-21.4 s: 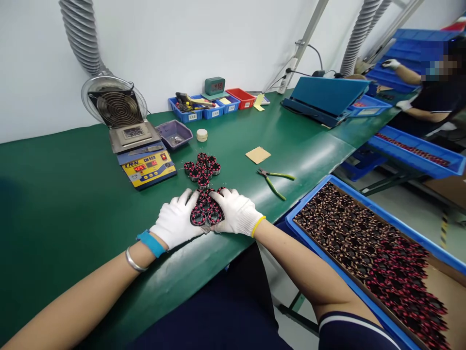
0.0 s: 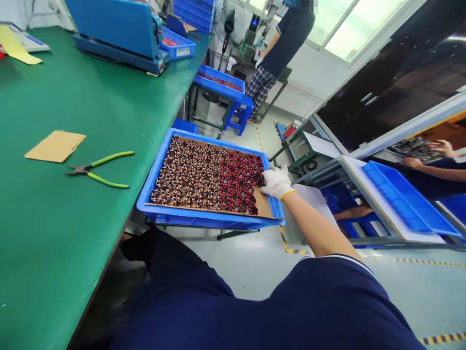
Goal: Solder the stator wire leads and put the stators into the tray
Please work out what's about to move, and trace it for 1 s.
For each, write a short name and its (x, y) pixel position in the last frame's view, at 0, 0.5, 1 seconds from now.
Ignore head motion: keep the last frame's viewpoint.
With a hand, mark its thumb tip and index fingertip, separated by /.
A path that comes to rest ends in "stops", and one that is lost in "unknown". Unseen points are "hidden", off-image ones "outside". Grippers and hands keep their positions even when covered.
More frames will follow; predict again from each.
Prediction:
bunch of red-wound stators: (261, 180) (262, 182) (234, 168)
right hand: (261, 188)/(264, 178) (261, 186)/(263, 178) (224, 178)/(223, 164)

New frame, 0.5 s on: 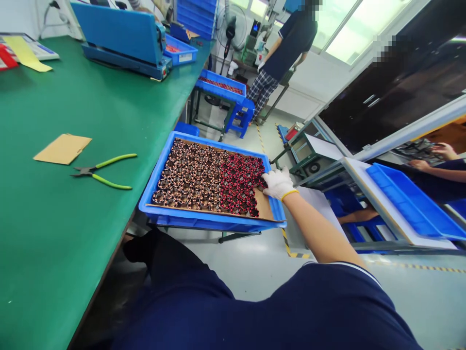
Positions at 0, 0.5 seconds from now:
bunch of red-wound stators: (262, 183) (234, 169)
right hand: (261, 187)/(263, 179) (225, 179)/(223, 165)

